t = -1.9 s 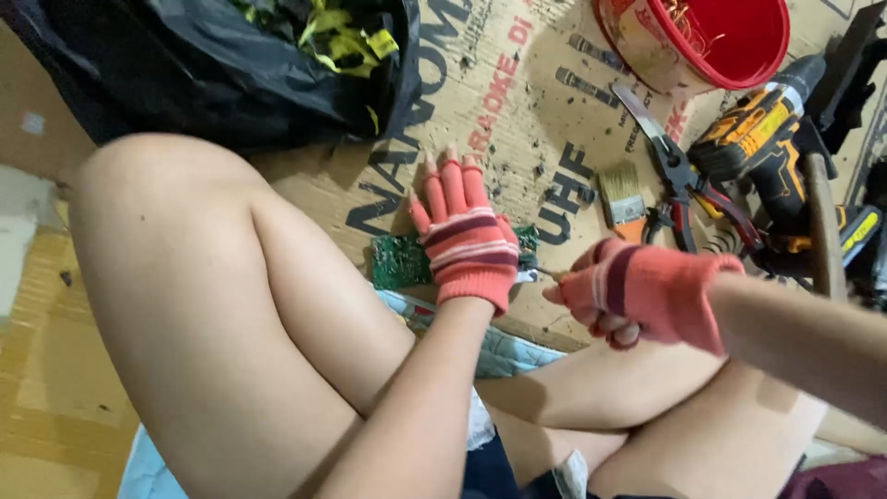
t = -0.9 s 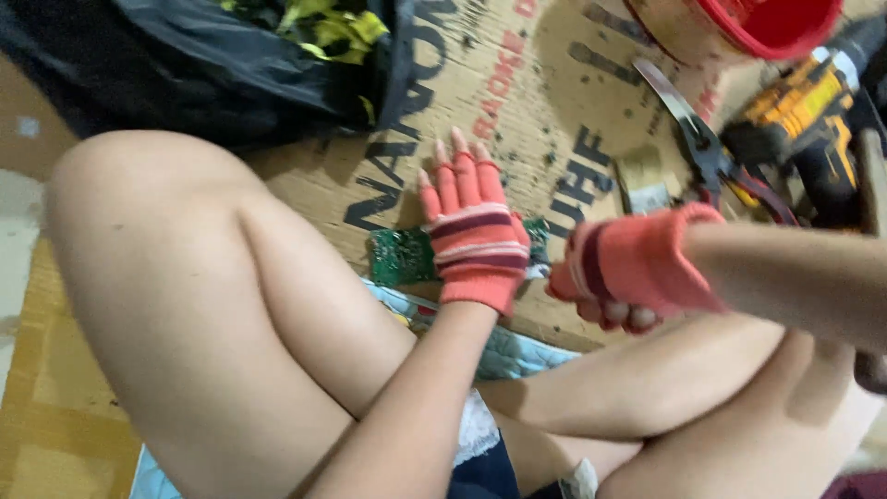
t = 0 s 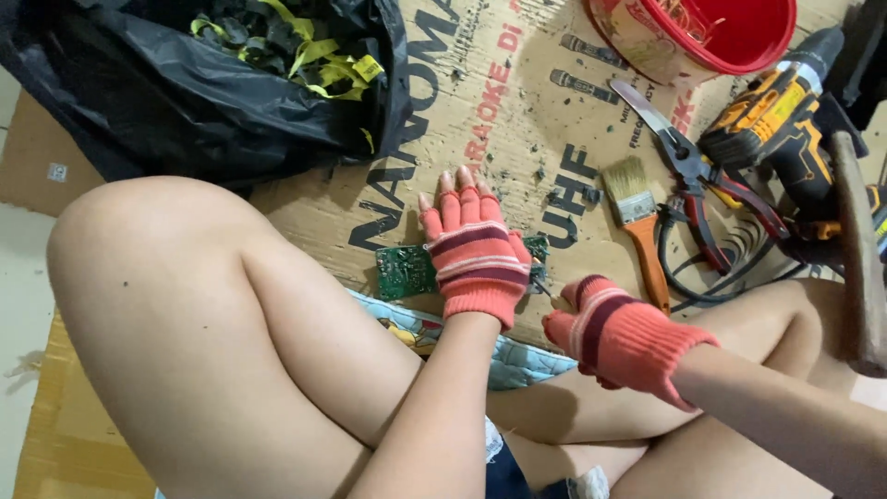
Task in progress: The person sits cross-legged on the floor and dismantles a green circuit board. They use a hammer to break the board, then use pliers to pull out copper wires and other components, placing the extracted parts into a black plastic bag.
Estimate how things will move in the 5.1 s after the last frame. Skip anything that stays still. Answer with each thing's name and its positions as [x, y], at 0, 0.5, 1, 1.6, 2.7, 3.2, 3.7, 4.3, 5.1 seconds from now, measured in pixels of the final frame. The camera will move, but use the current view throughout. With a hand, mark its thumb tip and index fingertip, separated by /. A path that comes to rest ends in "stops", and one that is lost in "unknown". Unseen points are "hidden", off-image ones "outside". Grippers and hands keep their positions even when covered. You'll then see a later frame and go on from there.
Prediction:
green circuit board: [462, 269] [452, 263] [453, 265] [452, 270] [446, 247] [449, 249] [448, 248] [442, 244] [444, 239]
screwdriver with taped handle: [560, 305] [552, 300] [555, 296] [491, 338] [546, 276] [543, 280] [541, 290] [537, 283] [552, 242]
left hand: [513, 238]/[479, 183] [498, 184]/[465, 126] [487, 179]/[479, 145] [481, 149]/[472, 111] [487, 204]/[472, 173] [493, 213]/[471, 185] [495, 211]/[473, 189] [496, 199]/[484, 219] [500, 208]/[483, 206]
right hand: [560, 322]/[575, 304] [556, 315]/[560, 330] [551, 293]/[561, 315] [485, 368]/[498, 342] [545, 286]/[553, 276] [543, 294]/[540, 314] [548, 309]/[535, 315] [536, 299]/[536, 318] [556, 266]/[587, 259]

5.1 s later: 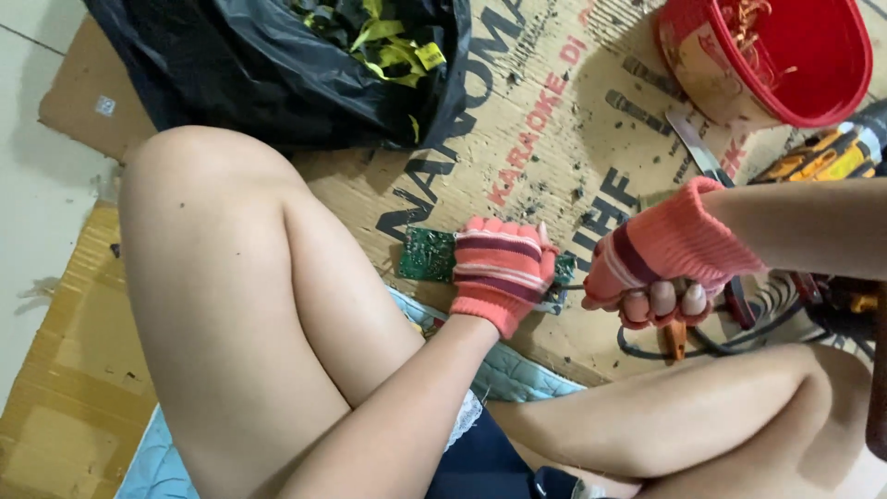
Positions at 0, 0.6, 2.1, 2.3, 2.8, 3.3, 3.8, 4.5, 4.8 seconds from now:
green circuit board: [486, 269] [495, 271] [499, 251] [496, 257] [495, 263] [494, 266] [498, 265] [503, 255] [501, 274]
screwdriver with taped handle: [596, 287] [603, 329] [653, 305] [651, 314] [631, 302] [618, 278] [591, 230] [715, 238] [726, 296]
left hand: [545, 246]/[528, 242] [559, 232]/[537, 243] [553, 239]/[534, 238] [552, 237]/[532, 232] [542, 227]/[524, 213] [538, 222]/[518, 200] [543, 209]/[527, 189] [569, 214]/[550, 193] [575, 247]/[563, 227]
right hand: [598, 311]/[631, 309] [611, 336]/[622, 326] [839, 283]/[742, 297] [814, 305]/[696, 321] [719, 263]/[682, 285] [731, 208]/[678, 246] [631, 95]/[598, 136] outside/[870, 190] [854, 317]/[873, 309]

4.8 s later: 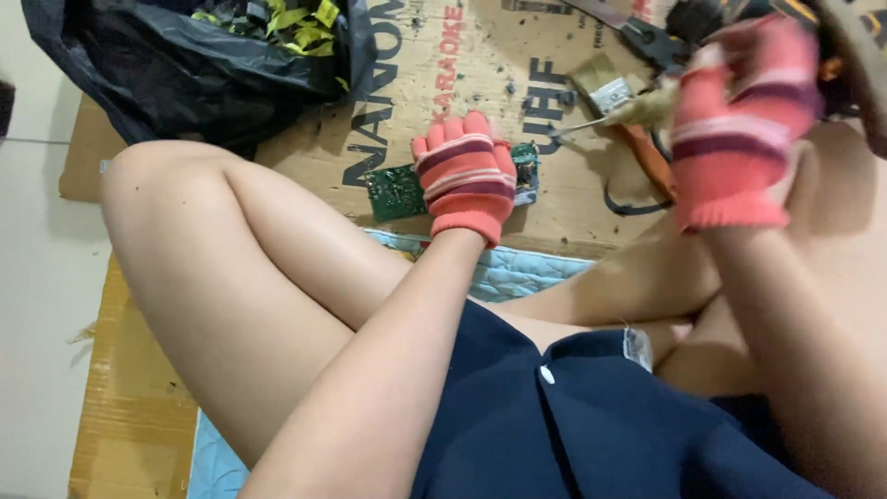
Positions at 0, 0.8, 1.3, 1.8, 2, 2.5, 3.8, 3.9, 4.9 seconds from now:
green circuit board: [453, 184] [466, 196] [465, 196] [470, 178] [468, 177] [472, 171] [452, 147] [447, 143] [471, 97]
screwdriver with taped handle: [624, 114] [564, 193] [563, 183] [580, 210] [586, 210] hidden [612, 207] stops
wooden-handled hammer: [856, 62] hidden hidden hidden hidden hidden outside outside [632, 240]
left hand: [499, 138]/[482, 126] [502, 173]/[500, 174] [503, 180]/[504, 173] [492, 195]/[502, 139] [491, 190]/[500, 141] [495, 190]/[507, 143] [352, 41]/[372, 46] [367, 41]/[374, 43] [468, 11]/outside
right hand: [707, 65]/[709, 47] [538, 190]/[546, 191] [536, 195]/[536, 195] [532, 193]/[527, 137] [534, 179]/[530, 143] [524, 154]/[530, 134] outside outside [611, 252]/[617, 228]

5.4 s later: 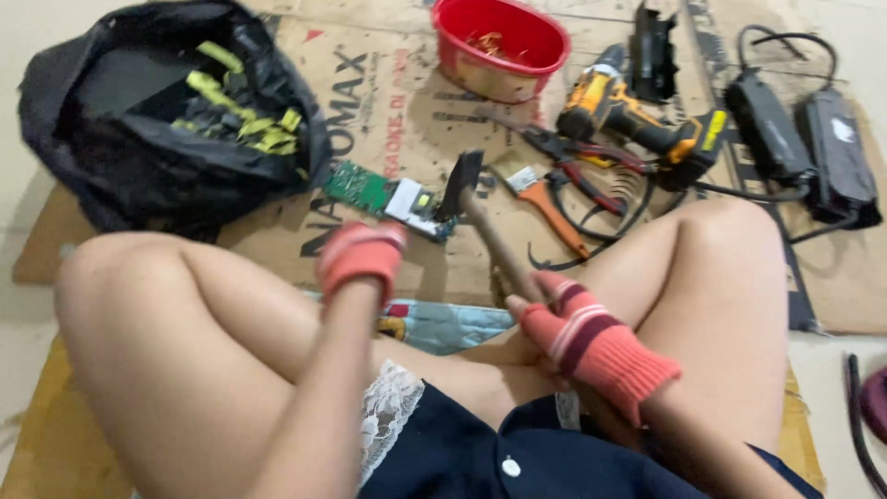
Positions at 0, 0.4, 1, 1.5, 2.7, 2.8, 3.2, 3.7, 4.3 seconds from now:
green circuit board: [389, 200] [379, 209] [405, 186] [412, 186] [425, 177] [426, 181] [437, 163] [434, 174] [426, 165]
wooden-handled hammer: [534, 298] [535, 281] [512, 239] [522, 215] [549, 276] [551, 282] [539, 277] [559, 288] [585, 280]
left hand: [392, 220]/[362, 230] [435, 244]/[383, 213] [418, 242]/[393, 184] [425, 227]/[398, 180] [415, 199]/[416, 175] [412, 201]/[409, 181] [426, 191]/[409, 179] [422, 195]/[427, 171] [422, 189]/[420, 174]
right hand: [516, 306]/[514, 284] [515, 282]/[515, 264] [516, 264]/[473, 201] [518, 248]/[484, 184] [543, 288]/[511, 220] [545, 288]/[516, 226] [520, 277]/[499, 234] [539, 287]/[513, 232] [570, 284]/[546, 231]

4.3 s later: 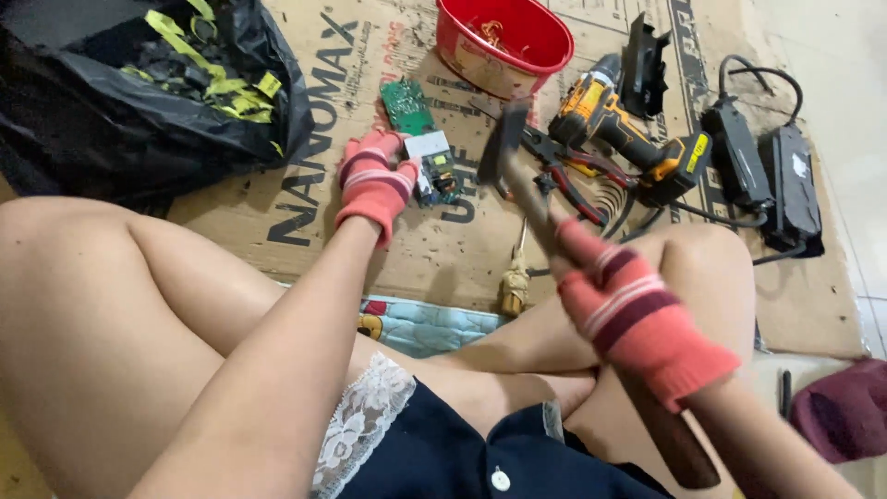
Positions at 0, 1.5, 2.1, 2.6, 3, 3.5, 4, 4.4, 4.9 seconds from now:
green circuit board: [421, 141] [434, 145] [443, 144] [442, 139] [440, 132] [438, 136] [439, 142] [435, 142] [464, 142]
wooden-handled hammer: [582, 277] [539, 280] [661, 177] [613, 175] stops
small copper wire coil: hidden hidden hidden [454, 180] [451, 177] [463, 189] [509, 233] [571, 281] [564, 222]
left hand: [414, 166]/[412, 150] [428, 164]/[419, 153] [413, 181]/[407, 150] [433, 167]/[437, 126] [433, 161]/[430, 125] [422, 167]/[427, 127] [429, 167]/[428, 133] [416, 171]/[414, 134] [542, 217]/[532, 214]
right hand: [564, 280]/[545, 224] [515, 249]/[507, 197] [646, 192]/[636, 128] [451, 194]/[467, 195] [457, 196]/[467, 179] [461, 194]/[470, 212] [504, 237]/[498, 252] [564, 294]/[555, 302] [573, 235]/[567, 242]

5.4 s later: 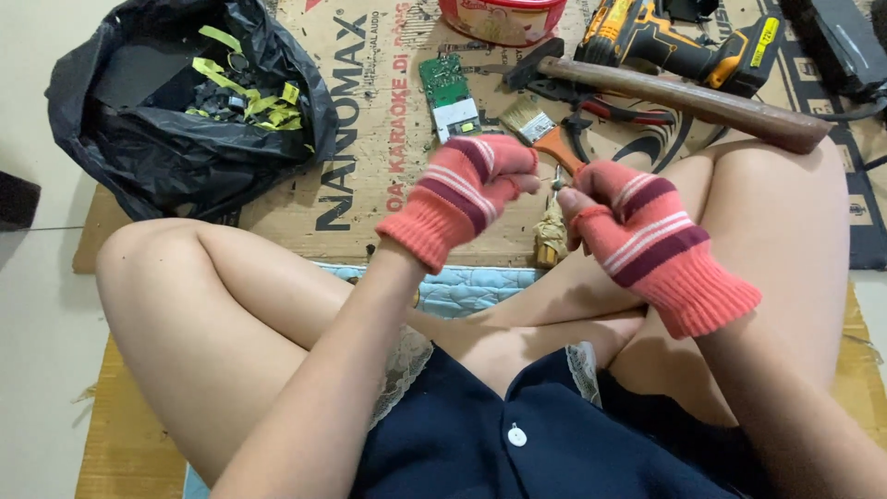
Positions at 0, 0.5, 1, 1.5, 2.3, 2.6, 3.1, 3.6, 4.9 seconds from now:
green circuit board: [456, 116] [456, 116] [456, 116] [474, 102] [475, 75] [415, 16] [376, 16] [430, 44] [470, 41]
wooden-handled hammer: [674, 98] [674, 98] [674, 98] [699, 83] [668, 89] stops
red and black pliers: [589, 103] [589, 103] [589, 103] [609, 94] [608, 61] [553, 129] [522, 167] [522, 177] [517, 179]
small copper wire coil: [559, 184] [469, 262] hidden hidden hidden hidden hidden hidden hidden
left hand: [537, 174]/[542, 189] [446, 156]/[472, 187] [449, 183]/[451, 188] [466, 142]/[453, 155] [464, 109]/[441, 94] [411, 66]/[384, 27] [367, 54]/[339, 39] [407, 48]/[382, 40] [460, 63]/[442, 37]
right hand: [566, 188]/[569, 215] [478, 295]/[476, 275] [578, 166]/[580, 160] [619, 135]/[639, 104] [638, 118]/[604, 101] [587, 191]/[588, 173] [544, 223]/[537, 205] [579, 223]/[569, 211] [563, 225]/[550, 212]

